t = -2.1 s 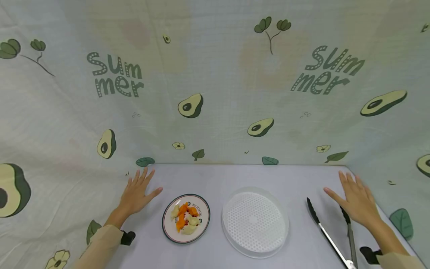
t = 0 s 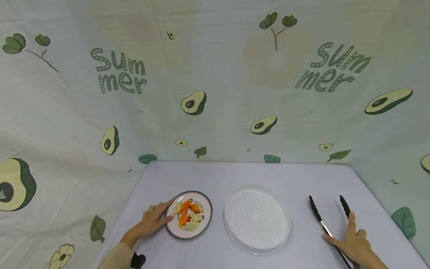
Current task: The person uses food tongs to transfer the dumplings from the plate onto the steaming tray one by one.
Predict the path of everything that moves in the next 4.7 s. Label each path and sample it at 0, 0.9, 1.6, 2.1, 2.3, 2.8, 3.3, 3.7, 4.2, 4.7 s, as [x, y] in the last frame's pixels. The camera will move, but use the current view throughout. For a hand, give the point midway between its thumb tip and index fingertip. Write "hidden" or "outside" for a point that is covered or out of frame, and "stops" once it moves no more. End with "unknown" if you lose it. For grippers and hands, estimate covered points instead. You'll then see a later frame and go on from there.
metal tongs with black tips: [340, 233] [338, 228] [303, 209] [265, 213] [251, 218] [226, 229] [221, 233] [220, 235] stops
right hand: [346, 229] [347, 222] [308, 201] [264, 205] [249, 213] [226, 228] [217, 237] [214, 239] [212, 237] [210, 237]

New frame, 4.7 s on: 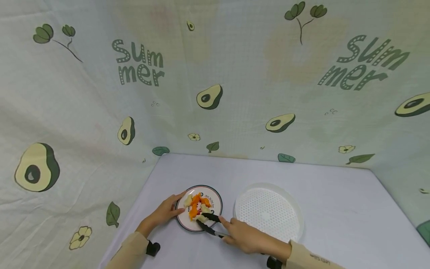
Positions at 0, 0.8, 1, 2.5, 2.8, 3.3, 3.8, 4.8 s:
metal tongs with black tips: [228, 231] [235, 224] [243, 219] [285, 213] [285, 213] [286, 209] [268, 212] [232, 226]
pale white dumpling: [202, 218] [208, 209] [215, 203] [263, 196] stops
right hand: [221, 233] [230, 225] [236, 220] [283, 213] [284, 213] [284, 209] [265, 210] [227, 227]

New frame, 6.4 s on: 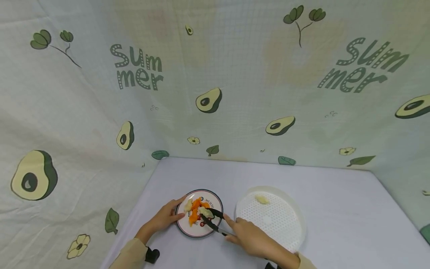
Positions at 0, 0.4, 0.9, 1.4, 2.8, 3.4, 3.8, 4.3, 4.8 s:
metal tongs with black tips: [230, 229] [239, 223] [255, 221] [271, 222] [280, 222] [257, 215] [239, 215] [228, 216] [225, 219]
pale white dumpling: [206, 212] [212, 205] [230, 200] [245, 200] [256, 205] stops
right hand: [225, 230] [233, 225] [252, 222] [268, 224] [276, 222] [254, 215] [236, 216] [224, 218] [221, 220]

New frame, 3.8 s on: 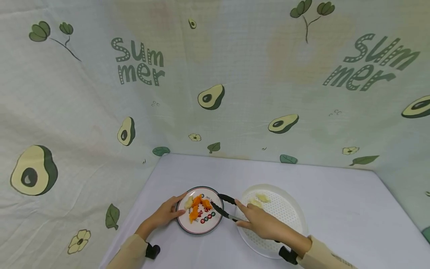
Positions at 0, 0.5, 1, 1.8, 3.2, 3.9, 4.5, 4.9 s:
metal tongs with black tips: [240, 214] [229, 214] [226, 217] [226, 218] [264, 222] [278, 230] [277, 231] [274, 227]
orange dumpling: [206, 203] [206, 203] [206, 203] [204, 201] [235, 201] [249, 211] stops
right hand: [237, 215] [225, 216] [221, 218] [222, 219] [262, 223] [275, 233] [275, 232] [272, 229]

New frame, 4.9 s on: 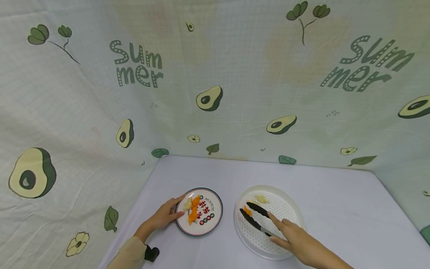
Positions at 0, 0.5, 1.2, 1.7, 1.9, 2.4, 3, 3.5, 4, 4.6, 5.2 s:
metal tongs with black tips: [273, 228] [256, 228] [225, 232] [215, 235] [213, 237] [213, 236] [214, 237] [217, 236] [216, 234] [217, 234] [235, 234]
orange dumpling: [193, 216] [193, 216] [193, 216] [193, 216] [193, 216] [193, 216] [194, 217] [195, 216] [196, 215] [195, 215] [207, 213]
right hand: [271, 230] [253, 228] [221, 233] [212, 235] [210, 237] [209, 236] [210, 238] [213, 237] [212, 235] [212, 234] [230, 235]

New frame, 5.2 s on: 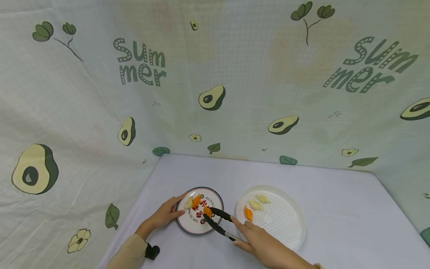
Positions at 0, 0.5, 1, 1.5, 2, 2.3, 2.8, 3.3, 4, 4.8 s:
metal tongs with black tips: [236, 233] [261, 236] [285, 239] [297, 233] [304, 229] [305, 228] [305, 227] [296, 219] [260, 208] [226, 212]
orange dumpling: [208, 211] [228, 212] [253, 212] [267, 208] [277, 206] stops
right hand: [231, 234] [258, 238] [283, 241] [297, 236] [304, 230] [305, 229] [306, 228] [295, 221] [259, 207] [222, 213]

